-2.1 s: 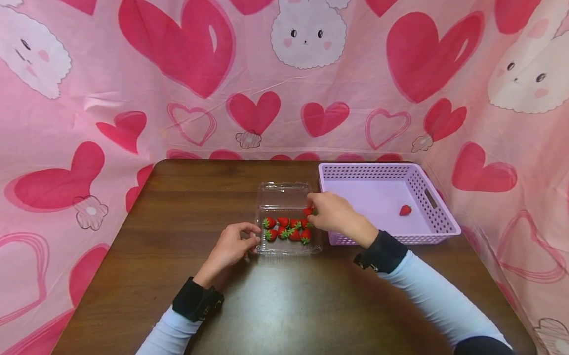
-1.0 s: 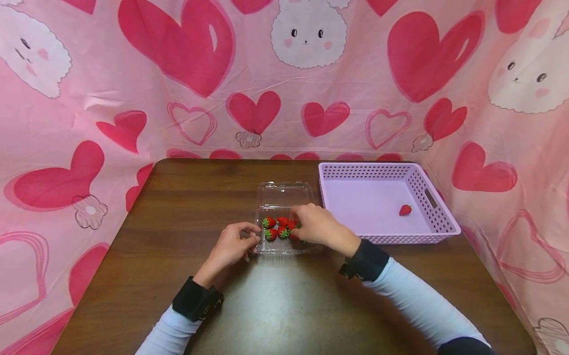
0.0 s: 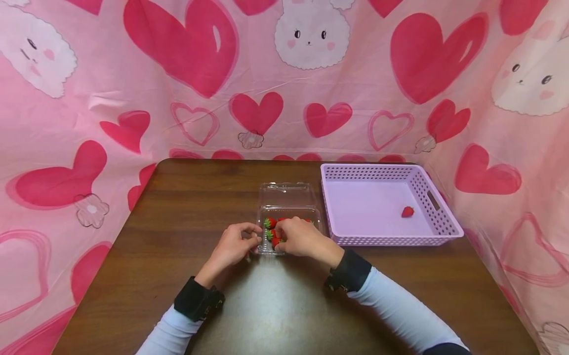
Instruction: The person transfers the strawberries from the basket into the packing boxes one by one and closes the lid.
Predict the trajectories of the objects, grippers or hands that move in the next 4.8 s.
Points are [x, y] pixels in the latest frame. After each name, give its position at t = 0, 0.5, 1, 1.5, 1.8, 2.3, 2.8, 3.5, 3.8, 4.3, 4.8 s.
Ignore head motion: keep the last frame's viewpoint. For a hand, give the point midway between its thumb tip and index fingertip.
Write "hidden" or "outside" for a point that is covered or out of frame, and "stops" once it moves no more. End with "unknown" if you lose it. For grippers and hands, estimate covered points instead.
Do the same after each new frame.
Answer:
right hand: [276, 248] [272, 249] [272, 249] [277, 235] [283, 231] [294, 225] [315, 215] [344, 208] [350, 209] [363, 210] [374, 213]

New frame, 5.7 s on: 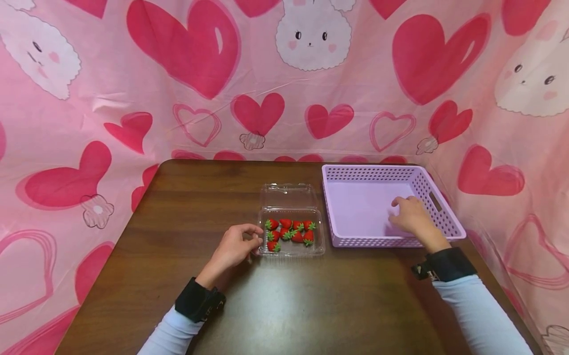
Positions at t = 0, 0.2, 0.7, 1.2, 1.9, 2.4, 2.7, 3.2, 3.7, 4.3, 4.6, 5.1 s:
red strawberry: hidden hidden hidden [411, 218] [409, 219] [406, 219] [402, 218] [395, 215] [385, 213] [378, 214] [375, 214] [369, 216]
right hand: [395, 213] [399, 215] [410, 219] [417, 222] [414, 225] [410, 225] [405, 224] [396, 221] [386, 218] [379, 219] [376, 219] [370, 221]

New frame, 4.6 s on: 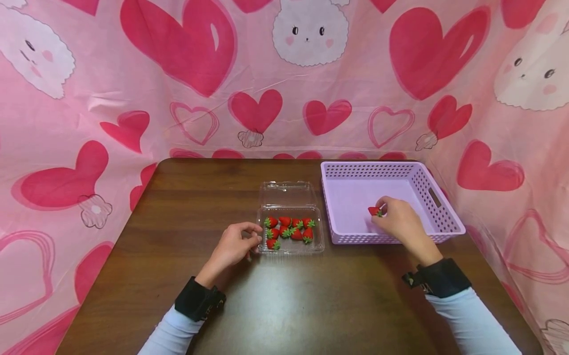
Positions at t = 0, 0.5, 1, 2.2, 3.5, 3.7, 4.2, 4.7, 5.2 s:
red strawberry: [374, 211] [368, 213] [359, 214] [342, 212] [311, 230] [309, 232] [302, 234] [295, 237] [291, 240]
right hand: [376, 216] [369, 217] [361, 218] [343, 216] [310, 233] [309, 235] [303, 239] [293, 241] [289, 245]

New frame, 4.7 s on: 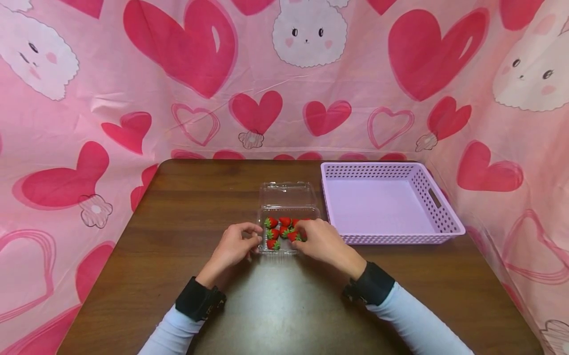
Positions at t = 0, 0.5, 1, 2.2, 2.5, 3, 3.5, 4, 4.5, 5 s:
red strawberry: [294, 237] [290, 240] [288, 243] [273, 242] stops
clear plastic clamshell box: [290, 227] [290, 227] [289, 227] [274, 227] [273, 225] [274, 226] [273, 230] [273, 230] [273, 229] hidden
left hand: [261, 238] [260, 238] [260, 238] [240, 214] [245, 207] [235, 200] [235, 219] [238, 232] [235, 232] unknown
right hand: [293, 241] [289, 245] [287, 247] [304, 206] [304, 206] [308, 200] [308, 220] [306, 231] [308, 235] unknown

